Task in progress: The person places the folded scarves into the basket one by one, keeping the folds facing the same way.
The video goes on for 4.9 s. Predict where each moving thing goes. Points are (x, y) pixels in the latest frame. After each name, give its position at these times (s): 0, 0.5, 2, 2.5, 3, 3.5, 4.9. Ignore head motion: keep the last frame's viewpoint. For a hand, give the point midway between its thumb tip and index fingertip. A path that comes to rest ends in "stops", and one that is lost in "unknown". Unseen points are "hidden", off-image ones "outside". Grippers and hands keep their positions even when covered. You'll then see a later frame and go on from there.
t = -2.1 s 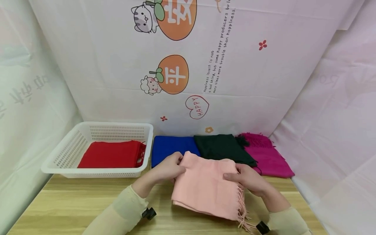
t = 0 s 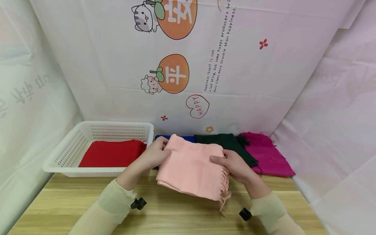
light pink fringed scarf: (192, 168) (187, 164) (169, 156) (164, 155) (159, 153) (153, 151) (142, 147)
left hand: (173, 146) (168, 143) (151, 136) (146, 135) (141, 134) (136, 133) (124, 130)
right hand: (214, 157) (209, 153) (192, 145) (187, 144) (181, 141) (176, 139) (165, 135)

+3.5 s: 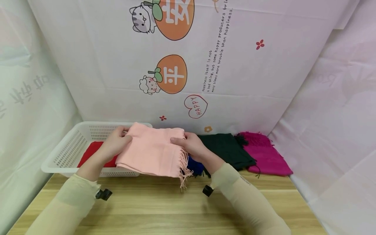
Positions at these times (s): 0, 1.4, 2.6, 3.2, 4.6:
light pink fringed scarf: (152, 151) (140, 147) (128, 146) (122, 146) (116, 147)
left hand: (135, 133) (123, 130) (111, 130) (106, 130) (98, 131)
right hand: (175, 138) (164, 135) (152, 134) (147, 136) (142, 132)

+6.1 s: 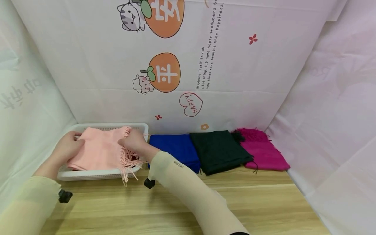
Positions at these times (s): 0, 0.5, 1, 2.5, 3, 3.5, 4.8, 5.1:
right hand: (126, 135) (126, 136) (125, 136) (124, 141) (125, 148) (123, 152) (129, 144) (132, 146)

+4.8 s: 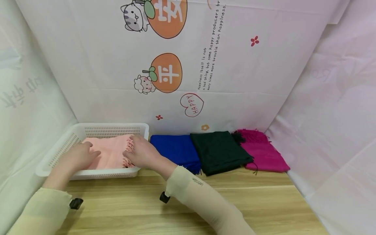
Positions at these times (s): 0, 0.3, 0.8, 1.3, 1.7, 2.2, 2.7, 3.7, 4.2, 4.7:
left hand: (99, 148) (105, 147) (118, 144) (130, 142) (139, 143) (146, 145) (153, 147) (168, 149) (186, 151) (199, 157)
right hand: (130, 144) (133, 146) (146, 146) (163, 146) (175, 146) (184, 146) (193, 145) (211, 143) (219, 141) (230, 140)

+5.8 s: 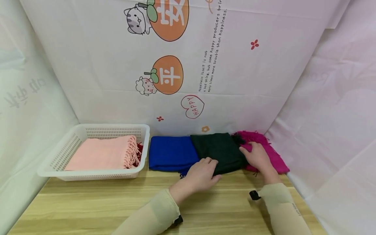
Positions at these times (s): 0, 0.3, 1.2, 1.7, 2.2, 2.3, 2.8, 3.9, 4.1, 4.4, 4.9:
magenta fringed scarf: (266, 151) (266, 151) (266, 151) (266, 151) (266, 151) (266, 151) (266, 151) (260, 153) (260, 153) (260, 155) (260, 160)
left hand: (223, 169) (227, 172) (236, 173) (239, 174) (240, 174) (240, 175) (240, 174) (238, 172) stops
right hand: (248, 145) (254, 146) (266, 151) (270, 153) (272, 155) (272, 155) (272, 157) (271, 159) (270, 160) (270, 161) (271, 165)

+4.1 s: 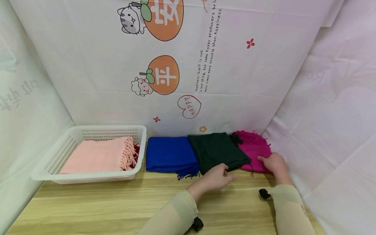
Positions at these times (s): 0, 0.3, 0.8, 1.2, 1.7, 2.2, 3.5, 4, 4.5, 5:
magenta fringed scarf: (257, 153) (257, 155) (258, 159) (258, 162) (258, 166) (257, 167) (254, 169) (253, 174) (250, 179) (248, 181)
left hand: (236, 172) (235, 172) (234, 173) (234, 173) (233, 173) (233, 173) (232, 173) (231, 176) stops
right hand: (268, 159) (268, 160) (269, 164) (267, 170) (266, 176) (271, 160) (258, 152) (258, 155) (258, 163) (255, 171)

